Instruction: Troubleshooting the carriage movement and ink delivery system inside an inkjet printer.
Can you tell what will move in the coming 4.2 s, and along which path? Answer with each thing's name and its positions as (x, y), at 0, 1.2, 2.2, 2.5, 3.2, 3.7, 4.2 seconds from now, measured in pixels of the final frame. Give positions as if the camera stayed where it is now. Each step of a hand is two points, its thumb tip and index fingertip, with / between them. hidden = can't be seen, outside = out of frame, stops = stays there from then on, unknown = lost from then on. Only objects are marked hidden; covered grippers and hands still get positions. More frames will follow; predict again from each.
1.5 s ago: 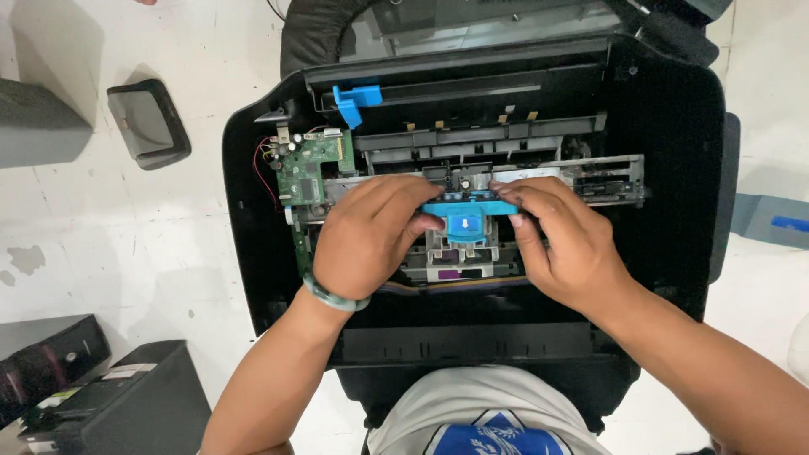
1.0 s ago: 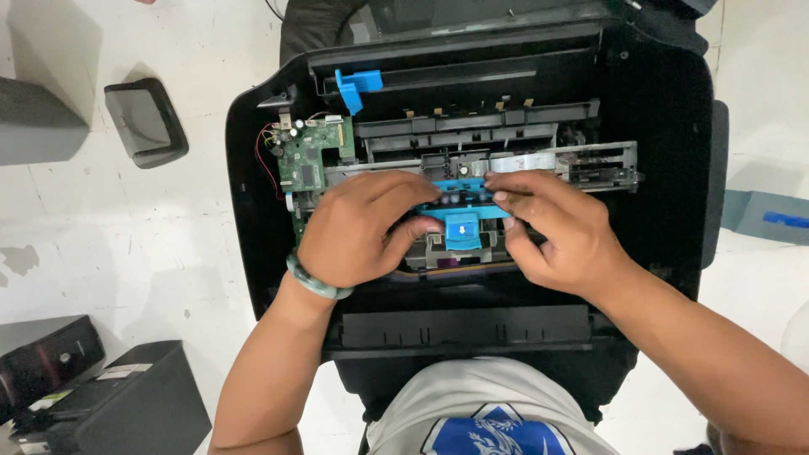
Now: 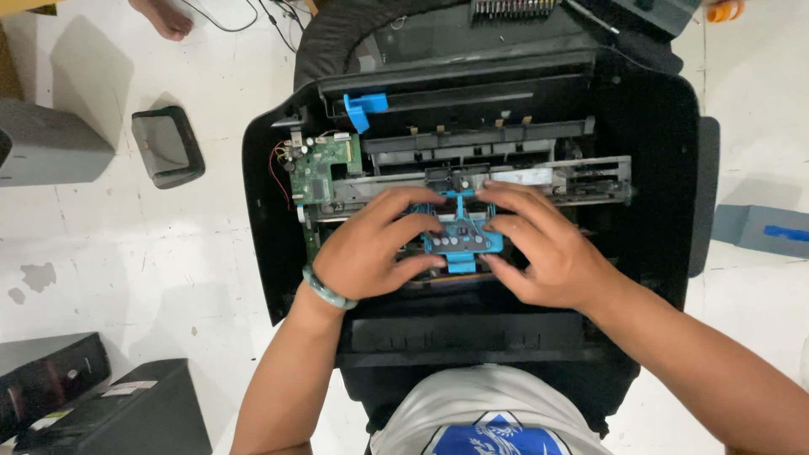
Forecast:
blue carriage cover with ink tube connectors: (460, 230) (465, 223) (466, 212) (464, 206) (468, 210) (464, 235) (463, 243)
left hand: (442, 258)/(444, 226) (448, 256)/(437, 205) (440, 241)/(438, 189) (426, 204)/(438, 189) (453, 264)/(443, 193) (410, 224)/(451, 207) (419, 250)/(447, 201)
right hand: (481, 252)/(485, 227) (486, 238)/(493, 222) (504, 233)/(493, 201) (499, 208)/(501, 199) (486, 222)/(502, 197) (483, 219)/(485, 210) (519, 240)/(491, 217)

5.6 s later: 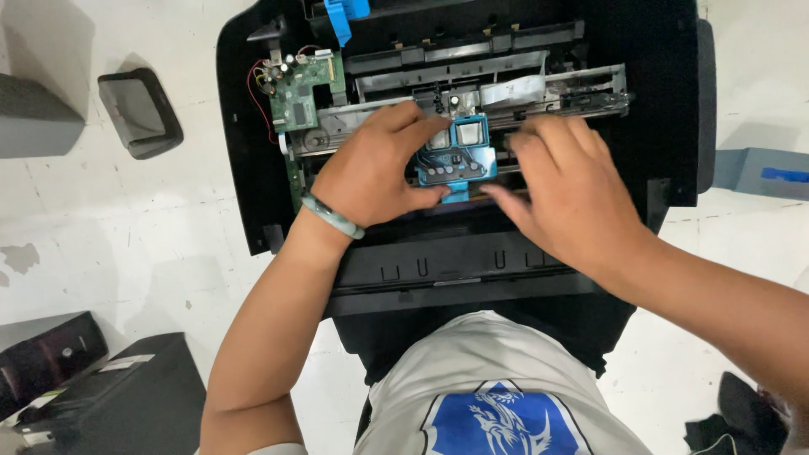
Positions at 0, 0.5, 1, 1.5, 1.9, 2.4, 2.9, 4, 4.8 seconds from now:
left hand: (442, 193)/(446, 122) (451, 192)/(452, 112) (455, 198)/(450, 124) (446, 193)/(443, 116) (443, 193)/(446, 117) (455, 193)/(448, 116) (407, 159)/(409, 145) (439, 162)/(416, 166) (446, 158)/(422, 168)
right hand: (491, 190)/(513, 146) (488, 245)/(488, 208) (477, 240)/(498, 235) (474, 161)/(492, 147) (478, 159)/(488, 150) (472, 157)/(483, 155) (475, 148)/(490, 152) (484, 159)/(487, 143) (485, 154)/(489, 144)

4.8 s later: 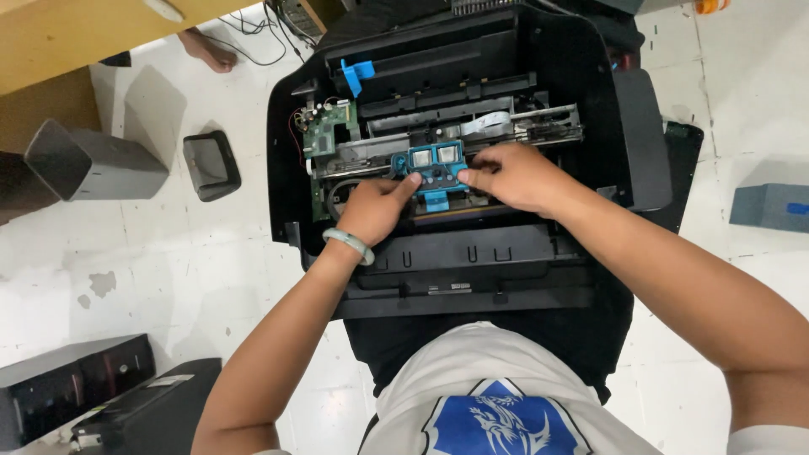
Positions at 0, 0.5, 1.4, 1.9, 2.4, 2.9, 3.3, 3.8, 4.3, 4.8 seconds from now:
left hand: (425, 174)/(414, 188) (396, 217)/(398, 198) (419, 251)/(404, 228) (422, 246)/(406, 219) (425, 286)/(414, 246) (423, 284)/(413, 242) (419, 284)/(413, 243) (419, 288)/(411, 244) (420, 279)/(413, 244) (417, 273)/(413, 245)
right hand: (462, 174)/(470, 169) (481, 168)/(482, 148) (449, 195)/(439, 142) (452, 201)/(434, 146) (447, 210)/(432, 155) (453, 219)/(417, 151) (449, 214)/(398, 163) (454, 217)/(404, 174) (449, 214)/(400, 173) (447, 211)/(400, 172)

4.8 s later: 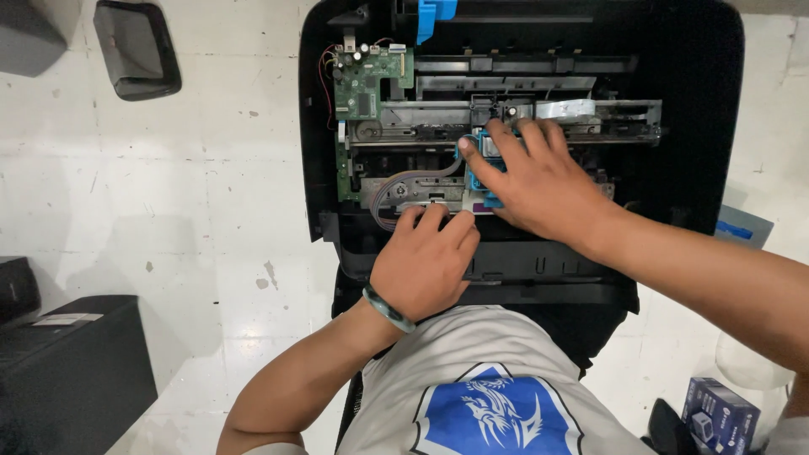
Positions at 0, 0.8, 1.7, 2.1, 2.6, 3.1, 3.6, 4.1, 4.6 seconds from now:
blue carriage cover with ink tube connectors: (490, 163) (491, 169) (492, 167) (496, 160) (506, 124) (466, 73) stops
left hand: (461, 265)/(468, 236) (472, 257)/(474, 231) (466, 268)/(477, 228) (462, 280)/(471, 230) (490, 284)/(475, 227) (468, 197)/(449, 201) (477, 203)/(464, 145) (490, 176)/(469, 156) (498, 202)/(473, 147)
right hand: (498, 200)/(468, 147) (508, 206)/(472, 152) (502, 206)/(471, 149) (493, 198)/(486, 149) (512, 161)/(501, 90) (542, 81)/(536, 55) (555, 181)/(562, 134) (538, 189)/(546, 127) (530, 198)/(548, 128)

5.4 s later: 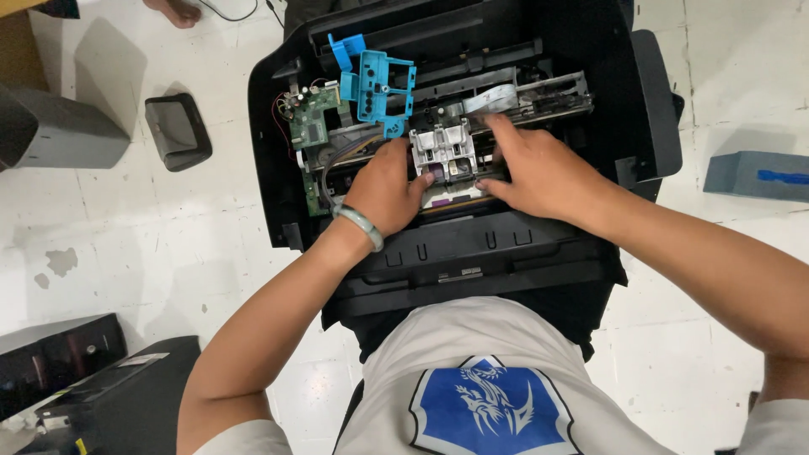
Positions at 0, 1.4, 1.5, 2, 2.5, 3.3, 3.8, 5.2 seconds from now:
long black ink tube guide arm: (453, 206) (478, 190) (475, 189) (466, 185) (465, 148) (487, 61) (482, 43) (482, 43)
left hand: (431, 176)/(407, 146) (461, 179)/(471, 169) (466, 196)/(472, 179) (465, 207)/(463, 175) (455, 159)/(497, 138) (475, 119)/(513, 87) (471, 270)/(473, 216) (445, 153)/(449, 109)
right hand: (488, 185)/(487, 121) (535, 292)/(539, 284) (513, 289)/(508, 278) (475, 267)/(481, 254) (485, 265)/(499, 266) (487, 279)/(483, 249) (529, 259)/(530, 240) (468, 202)/(493, 180)

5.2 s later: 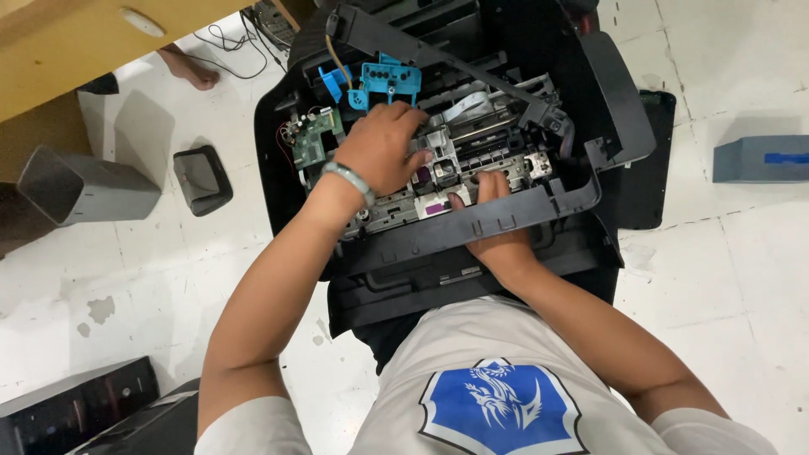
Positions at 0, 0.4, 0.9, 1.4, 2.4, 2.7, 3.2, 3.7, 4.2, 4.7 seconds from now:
left hand: (426, 157)/(425, 118) (439, 180)/(435, 123) (444, 169)/(440, 115) (446, 165)/(443, 108) (444, 165)/(439, 128) stops
right hand: (453, 199)/(474, 178) (448, 189)/(467, 175) (440, 191)/(464, 191) (441, 190)/(462, 180) (444, 194)/(458, 188) (443, 192)/(463, 182) (448, 194)/(456, 191) (449, 197)/(471, 177) (436, 206)/(464, 204) (443, 191)/(467, 189)

